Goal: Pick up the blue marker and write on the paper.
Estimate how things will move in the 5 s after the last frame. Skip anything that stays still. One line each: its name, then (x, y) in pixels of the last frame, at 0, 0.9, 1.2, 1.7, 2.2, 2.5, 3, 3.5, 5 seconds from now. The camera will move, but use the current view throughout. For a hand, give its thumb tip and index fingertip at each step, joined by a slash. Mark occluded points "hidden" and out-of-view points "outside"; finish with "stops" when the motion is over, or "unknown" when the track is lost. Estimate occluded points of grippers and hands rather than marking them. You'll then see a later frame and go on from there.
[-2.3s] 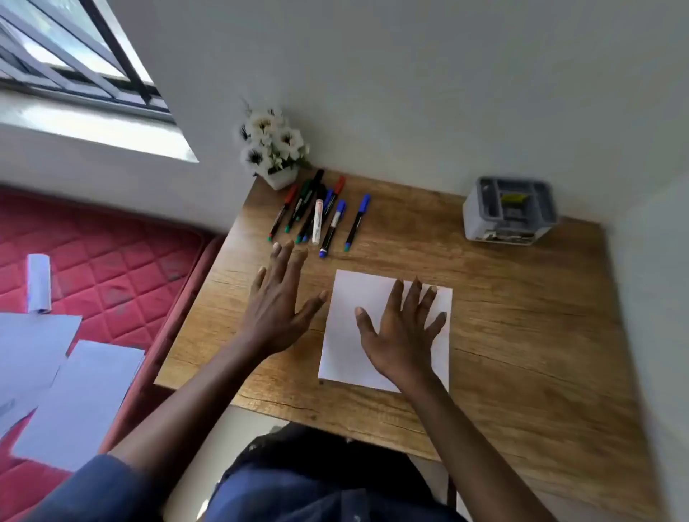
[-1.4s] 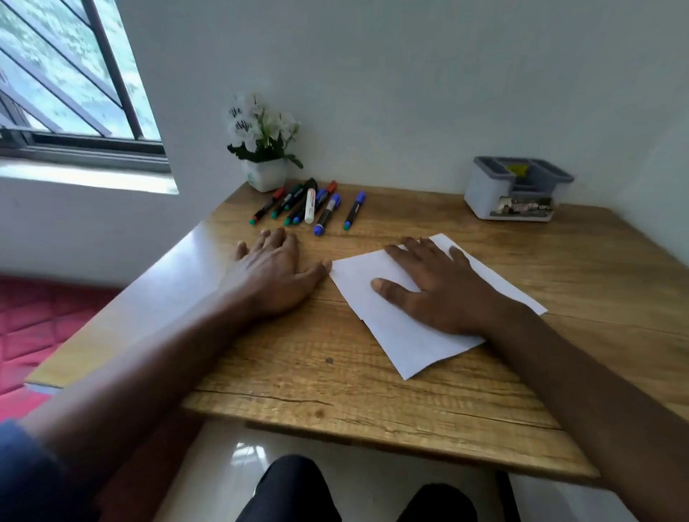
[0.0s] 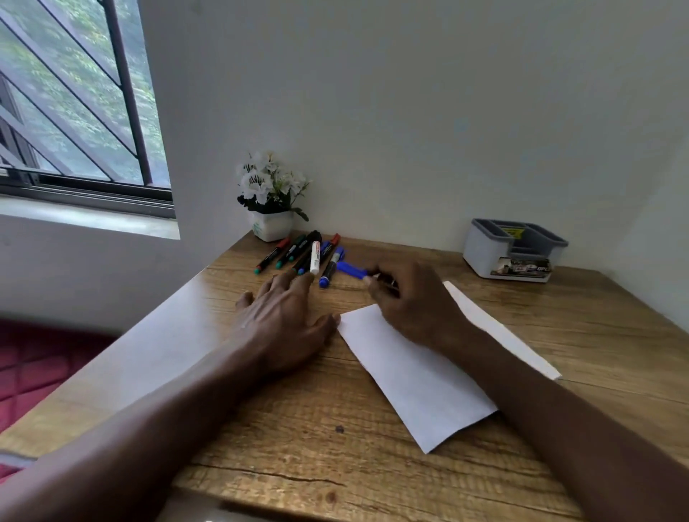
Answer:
thin blue marker with teal end: (371, 279) (359, 297) (372, 301) (363, 307) (366, 304) (365, 270) (404, 295) (396, 300) (394, 288)
slim blue marker cap: (351, 270) (327, 289) (307, 265) (316, 291) stops
left hand: (342, 311)/(316, 267) (329, 296)/(340, 277) (313, 269)/(311, 253) (325, 293)/(319, 277) (337, 297)/(293, 295) (335, 310)/(293, 294) (335, 309)/(293, 293) (333, 309)/(293, 299) (333, 309)/(293, 292)
right hand: (367, 277)/(364, 273) (342, 291)/(338, 284) (349, 297)/(353, 294) (344, 308)/(342, 290) (359, 296)/(345, 284) (369, 279)/(346, 251) (361, 279)/(348, 302) (350, 314)/(350, 313) (351, 305)/(359, 311)

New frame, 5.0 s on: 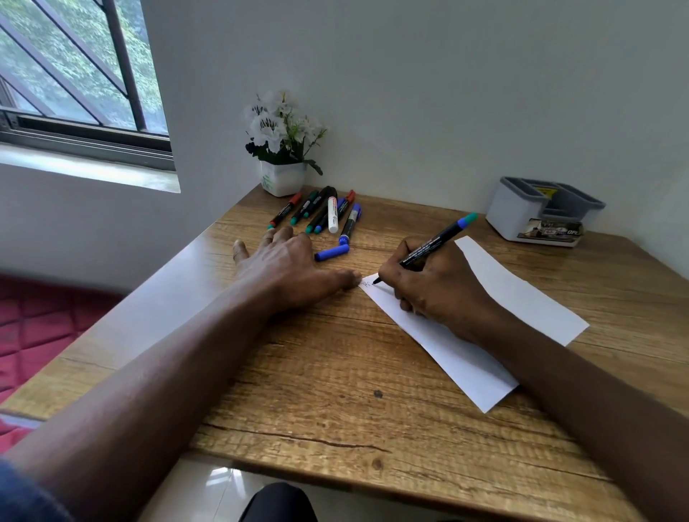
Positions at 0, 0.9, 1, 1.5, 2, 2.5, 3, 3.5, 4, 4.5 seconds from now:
thin blue marker with teal end: (426, 249) (431, 246) (429, 247) (430, 245) (434, 245) (436, 243) (453, 232) stops
slim blue marker cap: (332, 253) (332, 253) (332, 253) (332, 253) (332, 253) (332, 253) (334, 252) (352, 235) (363, 248) (367, 247)
left hand: (358, 270)/(310, 250) (359, 270)/(311, 253) (358, 270)/(312, 254) (358, 270)/(312, 254) (358, 270)/(311, 250) (359, 269)/(312, 253) (349, 255)/(341, 225) (342, 241)/(352, 223) (351, 251)/(365, 236) (354, 250)/(369, 235)
right hand: (380, 265)/(388, 272) (385, 261)/(392, 267) (382, 262)/(391, 269) (385, 260)/(394, 266) (388, 256)/(396, 264) (390, 256)/(398, 262) (410, 235)/(401, 249) (422, 214)/(396, 241) (416, 216)/(397, 237) (421, 217)/(402, 235)

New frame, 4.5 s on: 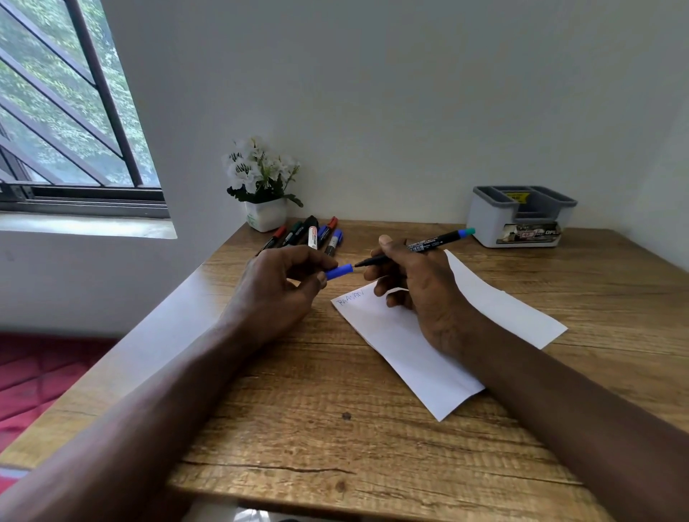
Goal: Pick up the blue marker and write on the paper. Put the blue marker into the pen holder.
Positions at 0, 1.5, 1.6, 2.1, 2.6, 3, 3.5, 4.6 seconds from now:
thin blue marker with teal end: (416, 249) (378, 240) (394, 226) (407, 235) (505, 166) (507, 161) (488, 182) (487, 183)
slim blue marker cap: (338, 272) (337, 269) (350, 245) (387, 222) (525, 133) (521, 137) (490, 170) (489, 173)
left hand: (325, 277)/(337, 261) (341, 280)/(343, 263) (336, 269)/(332, 252) (341, 290)/(315, 265) (344, 285)/(319, 267) (343, 282)/(318, 256) stops
right hand: (384, 238)/(370, 257) (369, 241)/(355, 248) (388, 228)/(369, 228) (412, 217)/(394, 221) (501, 163)/(544, 119) (504, 167)/(529, 121) (486, 188)/(496, 157) (342, 246)/(324, 236)

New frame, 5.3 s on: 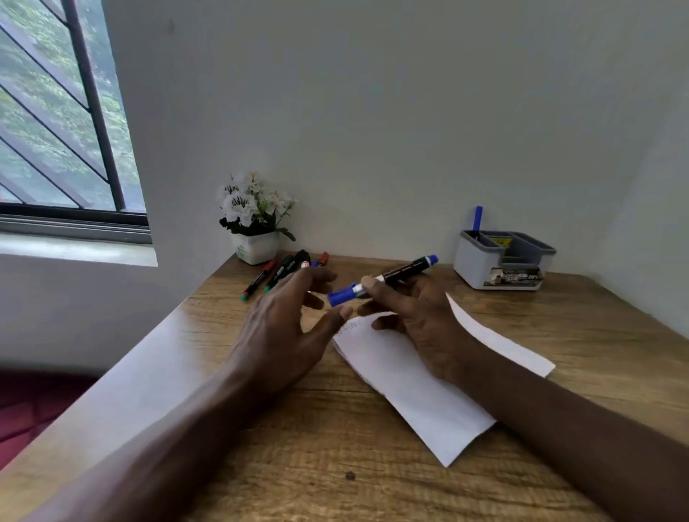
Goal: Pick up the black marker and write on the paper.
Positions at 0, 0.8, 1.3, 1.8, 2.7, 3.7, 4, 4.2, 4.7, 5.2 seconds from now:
thick blue marker with black barrel: (384, 280) (398, 297) (408, 288) (391, 297) (396, 316) (383, 316) (388, 314) stops
wide blue marker cap: (341, 296) (338, 320) (316, 306) (326, 321) (317, 322) stops
left hand: (351, 310)/(337, 272) (347, 321)/(370, 293) (328, 310)/(318, 295) (333, 312)/(309, 296) (336, 329)/(298, 309) stops
right hand: (367, 280)/(366, 281) (368, 288)/(359, 302) (378, 273)/(373, 290) (364, 285)/(355, 304) (362, 321)/(361, 320) (359, 327)/(373, 331) (363, 324)/(376, 331) (364, 323)/(376, 330) (368, 314)/(379, 324) (368, 316)/(379, 325)

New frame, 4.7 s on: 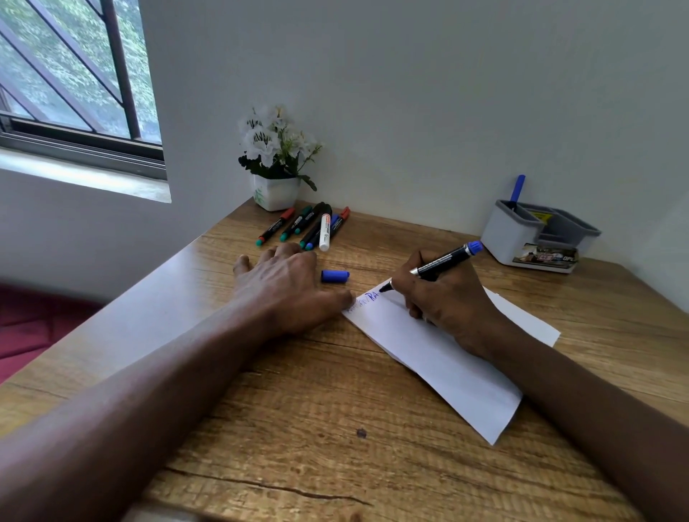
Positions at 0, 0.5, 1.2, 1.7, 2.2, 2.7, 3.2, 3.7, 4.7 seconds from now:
thick blue marker with black barrel: (432, 267) (428, 266) (433, 264) (437, 260) (436, 263) (451, 257) (457, 253) (425, 270) (433, 259)
wide blue marker cap: (335, 277) (335, 277) (335, 277) (335, 277) (335, 277) (344, 277) (341, 258) (364, 273) (376, 275)
left hand: (354, 290)/(317, 263) (355, 291)/(318, 263) (355, 291)/(320, 266) (355, 291)/(318, 264) (355, 289)/(319, 263) (345, 271)/(341, 247) (327, 253)/(348, 246) (349, 267)/(372, 259) (369, 284)/(372, 271)
right hand: (390, 274)/(401, 285) (391, 276)/(401, 286) (393, 271)/(407, 283) (395, 270)/(408, 279) (395, 270)/(409, 281) (412, 256)/(410, 265) (432, 236)/(406, 239) (407, 260)/(395, 266) (403, 238)/(408, 260)

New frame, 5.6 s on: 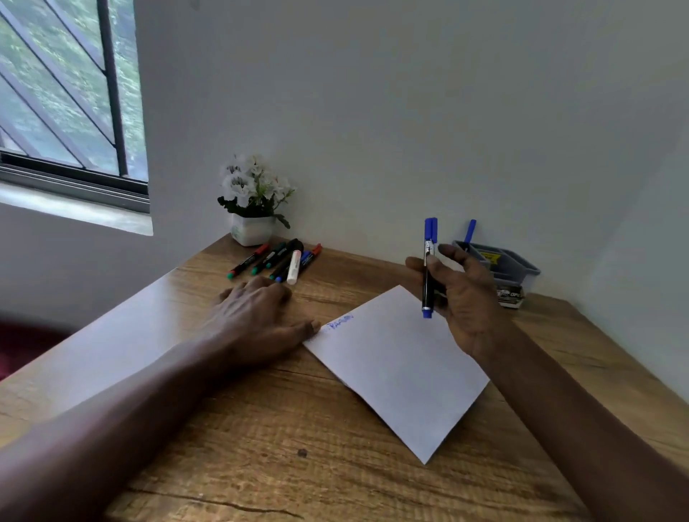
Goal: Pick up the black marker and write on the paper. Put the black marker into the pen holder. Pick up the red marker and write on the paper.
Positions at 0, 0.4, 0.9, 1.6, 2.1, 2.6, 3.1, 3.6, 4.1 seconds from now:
thick blue marker with black barrel: (428, 268) (494, 218) (468, 231) (461, 244) stops
wide blue marker cap: (431, 229) (516, 194) (476, 215) (459, 234) stops
white marker with black cap: (294, 264) (294, 264) (294, 264) (294, 264) (292, 268) (371, 238) (377, 298) (361, 291) (360, 295)
left hand: (318, 321)/(291, 290) (323, 319)/(298, 289) (323, 318)/(300, 288) (322, 320)/(301, 288) (322, 320)/(300, 289) (319, 318)/(301, 283) (335, 316)/(346, 284) (330, 300)/(340, 289) (326, 300)/(343, 292)
right hand: (428, 257)/(433, 246) (488, 218)/(495, 215) (464, 237)/(472, 239) (370, 254)/(365, 237) (303, 253)/(280, 248) (355, 243)/(353, 235) (347, 289)/(339, 302) (354, 285)/(347, 292) (356, 283)/(341, 297)

